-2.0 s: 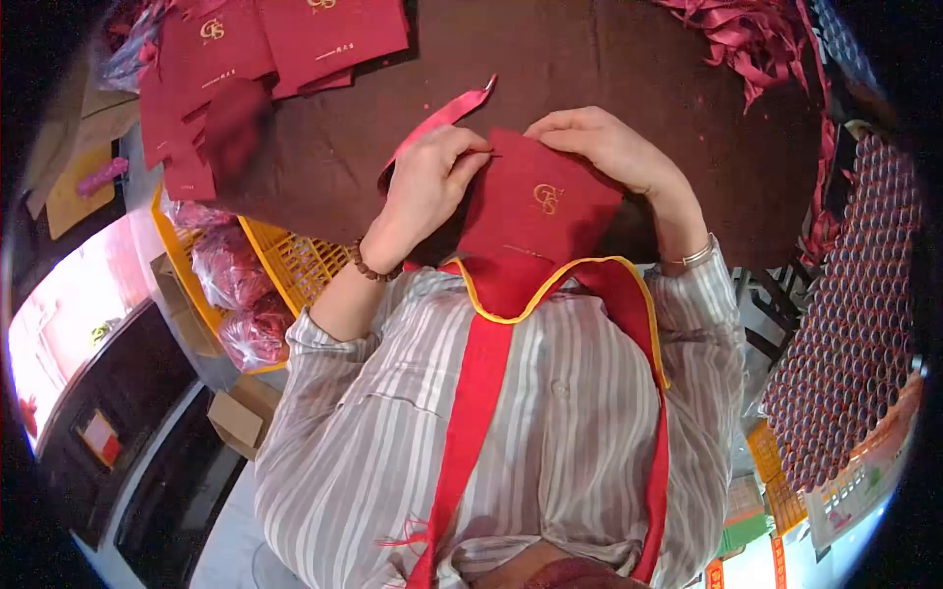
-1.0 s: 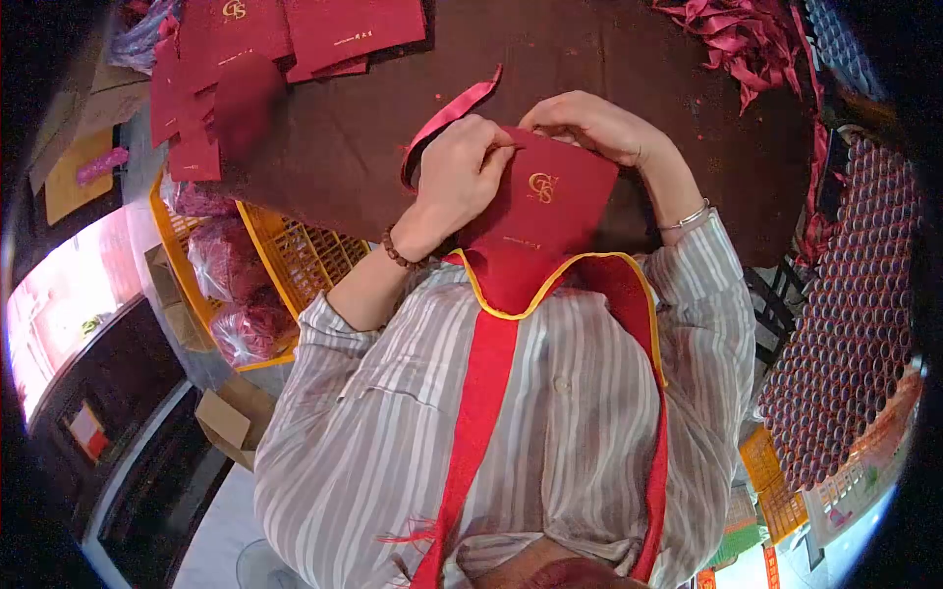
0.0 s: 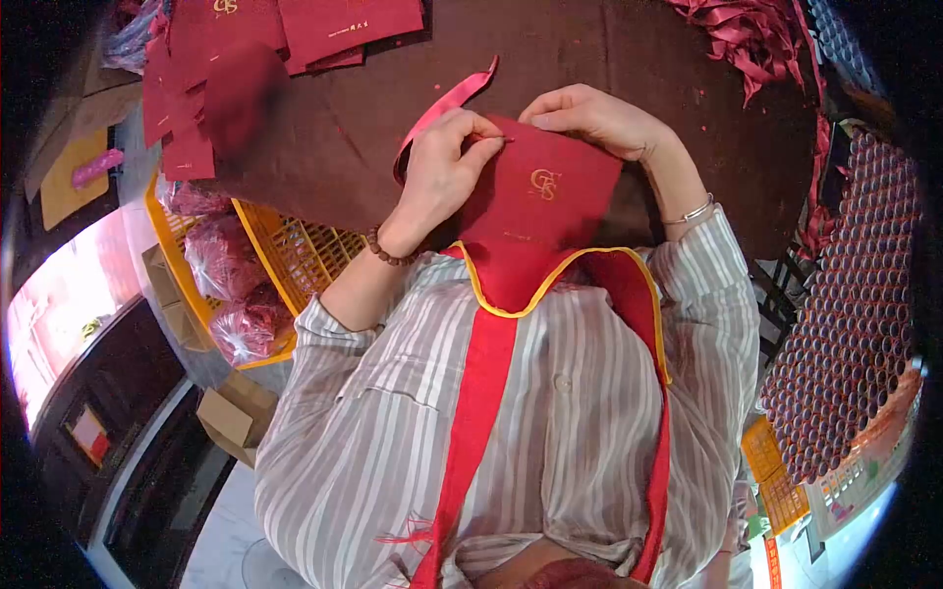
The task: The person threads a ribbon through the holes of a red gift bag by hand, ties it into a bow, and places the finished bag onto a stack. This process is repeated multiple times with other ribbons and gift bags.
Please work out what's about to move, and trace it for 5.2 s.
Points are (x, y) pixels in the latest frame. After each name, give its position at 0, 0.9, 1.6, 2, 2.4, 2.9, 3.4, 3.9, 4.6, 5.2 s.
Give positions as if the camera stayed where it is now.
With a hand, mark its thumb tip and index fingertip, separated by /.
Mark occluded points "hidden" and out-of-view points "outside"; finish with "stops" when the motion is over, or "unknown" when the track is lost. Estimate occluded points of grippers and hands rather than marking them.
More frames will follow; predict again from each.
pink-red satin ribbon: (424, 122) (427, 126) (428, 127) (427, 125) (427, 128) (428, 129) (428, 131) (450, 107) (435, 129) (435, 134)
left hand: (492, 141)/(490, 135) (508, 134)/(497, 132) (511, 151)/(502, 147) (501, 138)/(492, 134) (506, 138)/(495, 133) (509, 144)/(499, 137) (506, 144)/(499, 140) (505, 140)/(497, 132) (516, 139)/(508, 137) (530, 142)/(524, 138)

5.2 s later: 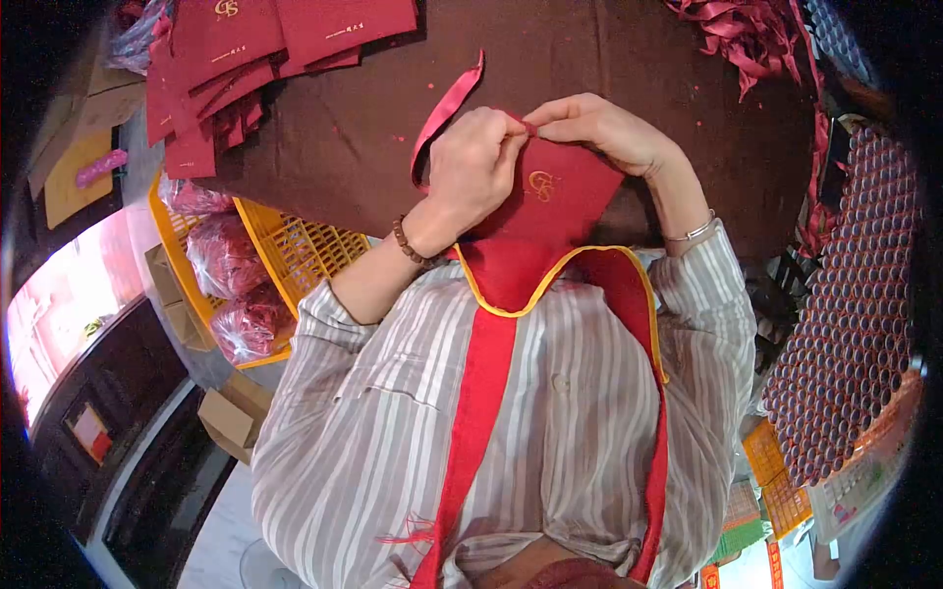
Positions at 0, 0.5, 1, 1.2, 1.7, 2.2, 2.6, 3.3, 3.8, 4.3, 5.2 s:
red gift bag with gold logo: (538, 191) (535, 192) (537, 194) (538, 197) (533, 202) (504, 215) (498, 220) (514, 204) (524, 201) stops
pink-red satin ribbon: (427, 131) (425, 129) (421, 135) (421, 134) (468, 79) (421, 179) (416, 188) (481, 182) (484, 176) (473, 166) (439, 161)
left hand: (521, 137)/(515, 134) (507, 138)/(499, 133) (512, 141)/(510, 140) (509, 145)/(512, 142) (508, 134)/(497, 127) (492, 152)/(485, 148) (503, 167)/(507, 175) (497, 111)/(494, 100) (481, 124)/(483, 108) (400, 177)/(408, 157) (354, 108)/(388, 76)
right hand: (541, 132)/(518, 132) (543, 129)/(519, 132) (538, 134)/(518, 134) (532, 137)/(512, 134) (527, 147)/(508, 135) (510, 174)/(507, 152) (508, 188)/(497, 168) (520, 148)/(510, 129) (583, 172)/(573, 154) (587, 155)/(578, 154) (572, 163)/(575, 169)

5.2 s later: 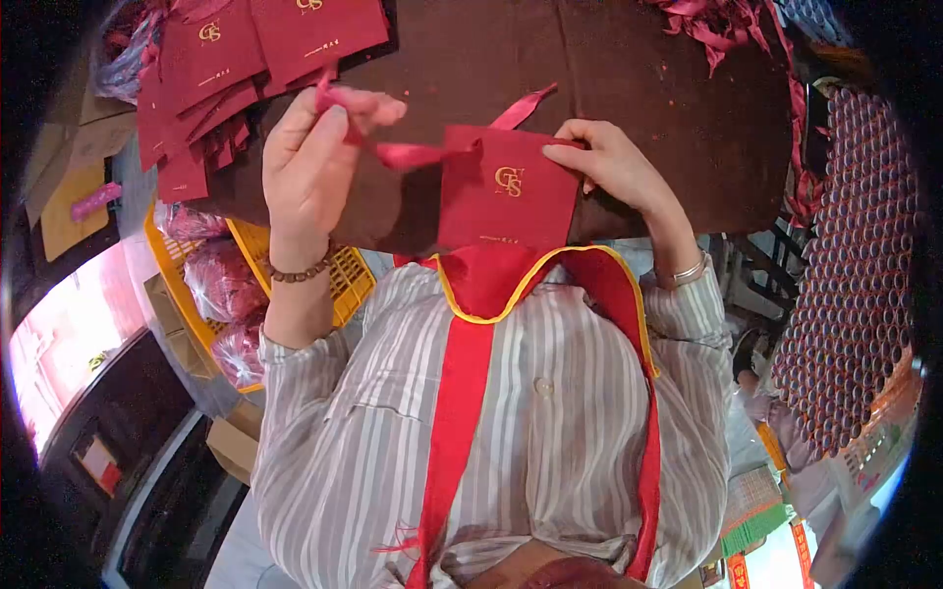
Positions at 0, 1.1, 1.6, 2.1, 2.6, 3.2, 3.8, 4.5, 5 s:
red gift bag with gold logo: (508, 188) (532, 196) (535, 196) (542, 199) (554, 206) (512, 197) (506, 198) (500, 204) (496, 195)
pink-red satin ribbon: (413, 155) (518, 113) (522, 114) (525, 114) (525, 116) (511, 229) (501, 230) (509, 181) (506, 179)
left hand: (330, 111)/(359, 80) (534, 156)/(518, 154) (537, 160)/(527, 157) (538, 169)/(524, 171) (541, 182)/(534, 184) (525, 125)/(517, 124) (542, 157)/(531, 160) (592, 51)/(570, 50) (507, 83)/(502, 94)
right hand: (548, 152)/(553, 159) (561, 154)/(551, 150) (562, 153)/(554, 150) (561, 158)/(554, 155) (562, 172)/(555, 164) (554, 172)/(547, 160) (558, 175)/(557, 159) (554, 183)/(548, 175) (552, 187)/(548, 178)

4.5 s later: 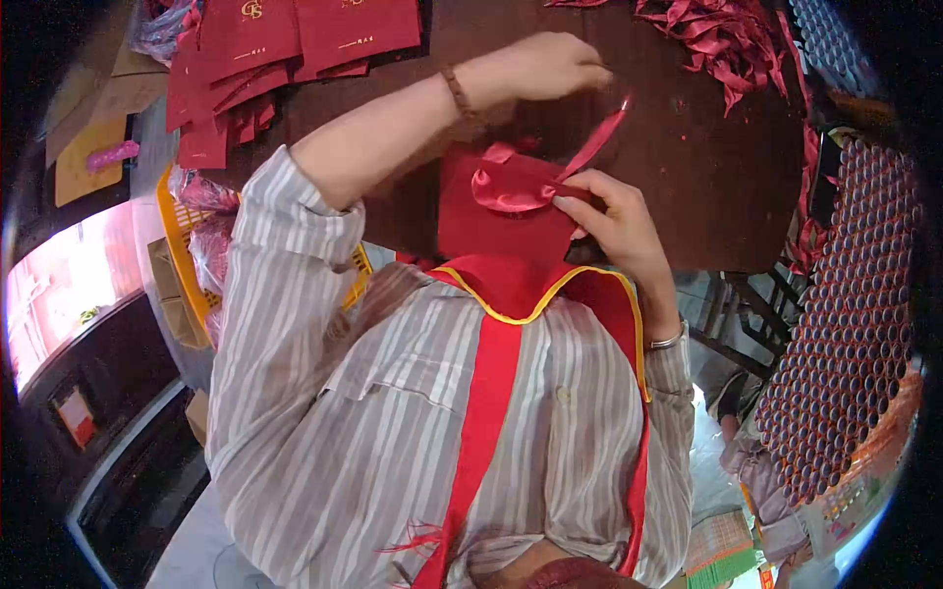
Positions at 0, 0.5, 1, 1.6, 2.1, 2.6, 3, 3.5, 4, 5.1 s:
red gift bag with gold logo: (504, 215) (501, 206) (477, 204) (471, 201) (488, 212) (463, 203) (442, 209) (475, 158) (540, 162) (519, 189)
pink-red satin ribbon: (516, 194) (513, 192) (492, 180) (497, 168) (499, 166) (477, 158) (457, 177) (520, 119) (620, 117) (527, 83)
left hand: (611, 79)/(591, 76) (527, 100)/(521, 110) (582, 141)/(556, 154) (573, 80)/(565, 83) (481, 191)/(493, 174) (433, 141)/(437, 126) (465, 129)/(455, 135) (412, 103)/(451, 105) (473, 137)/(482, 104) (488, 110)/(488, 96)
right hand: (559, 201)/(554, 193) (556, 205)/(553, 195) (529, 200)/(538, 178) (523, 204)/(547, 170) (514, 196)/(534, 155) (515, 192)/(509, 167) (499, 215)/(492, 180) (543, 171)/(576, 106) (624, 141)/(608, 107) (545, 196)/(531, 177)

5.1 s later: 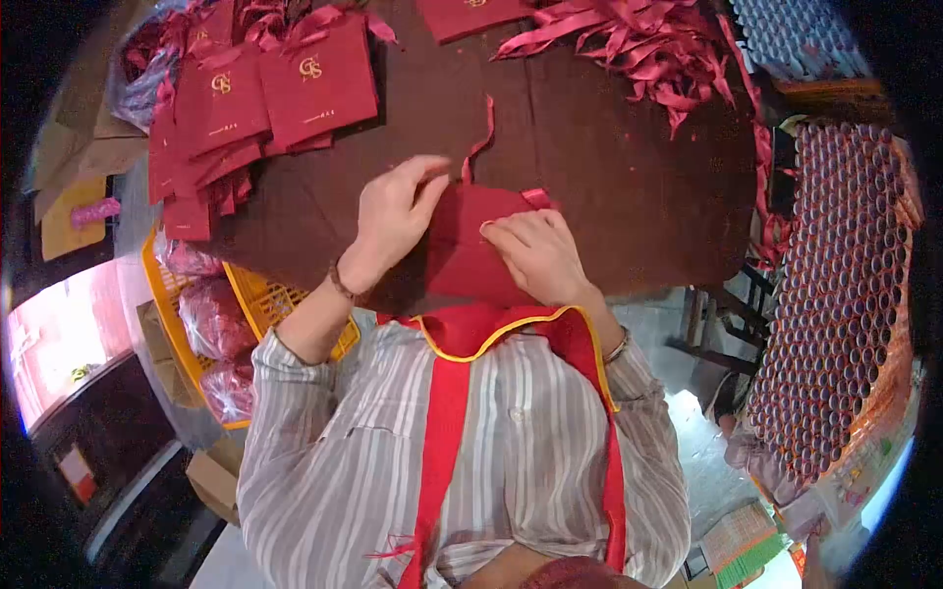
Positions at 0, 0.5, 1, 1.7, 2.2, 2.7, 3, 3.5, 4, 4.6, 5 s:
red gift bag with gold logo: (479, 246) (492, 242) (492, 242) (478, 245) (477, 253) (489, 260) stops
pink-red satin ribbon: (476, 147) (480, 147) (480, 147) (473, 154) (468, 164) (475, 171) (474, 174) (482, 165) stops
pink-red satin ribbon: (538, 37) (552, 33) (382, 63) (327, 239) (335, 248) (336, 250) (342, 251) (350, 248) stops
left hand: (443, 177)/(442, 163) (520, 48)/(517, 33) (314, 94)/(356, 48) (434, 204)/(440, 204) (448, 217)/(446, 213) (452, 225)/(448, 222) (464, 227)/(458, 223) (473, 222)/(464, 221) (472, 220)/(472, 212) (463, 231)/(467, 223) (469, 228)/(472, 219)
right hand: (504, 249)/(489, 233) (559, 211)/(560, 174) (576, 169)/(601, 128) (487, 213)/(492, 186) (489, 207)/(492, 195) (487, 209)/(478, 213) (491, 209)/(478, 215) (499, 207)/(485, 211) (496, 211)/(481, 213) stops

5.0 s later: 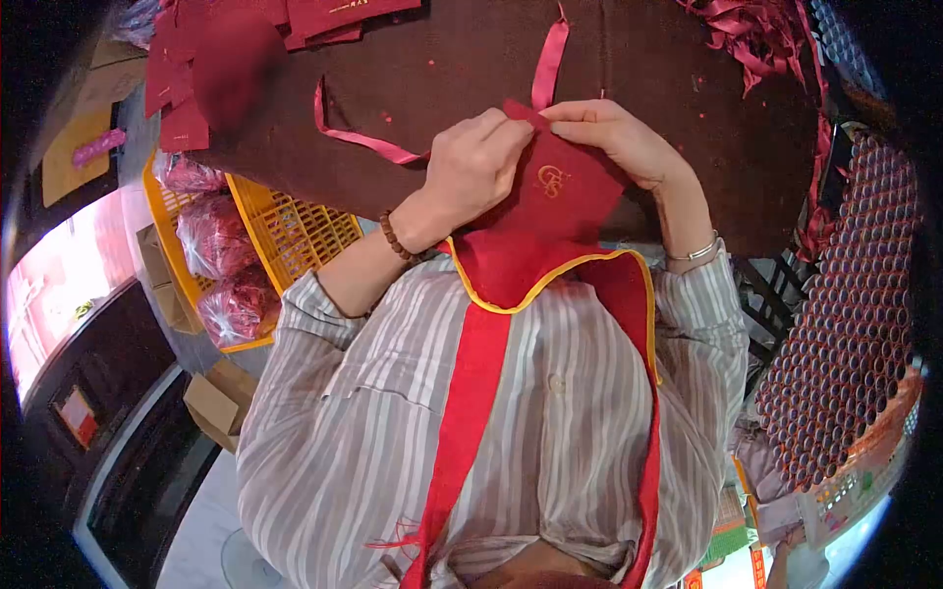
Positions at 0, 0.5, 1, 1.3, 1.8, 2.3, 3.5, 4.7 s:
red gift bag with gold logo: (545, 184) (544, 185) (545, 186) (542, 185) (524, 195) (516, 206) (532, 190) (533, 191)
pink-red satin ribbon: (548, 66) (547, 66) (551, 63) (552, 65) (531, 64) (553, 102) (560, 78) (546, 77)
pink-red satin ribbon: (376, 146) (378, 147) (382, 144) (381, 147) (428, 147) (419, 167) (486, 163) (462, 121)
left hand: (520, 140)/(526, 129) (525, 133)/(517, 131) (529, 136)/(524, 137) (520, 133)/(511, 122) (516, 114)/(517, 121) (512, 149)/(507, 149) (503, 124)/(502, 123) (400, 62)/(423, 49)
right hand: (553, 128)/(531, 122) (550, 132)/(529, 127) (548, 130)/(531, 123) (549, 126)/(534, 118) (529, 149)/(527, 126) (532, 163)/(526, 138) (591, 172)/(589, 135) (582, 172)/(597, 149)

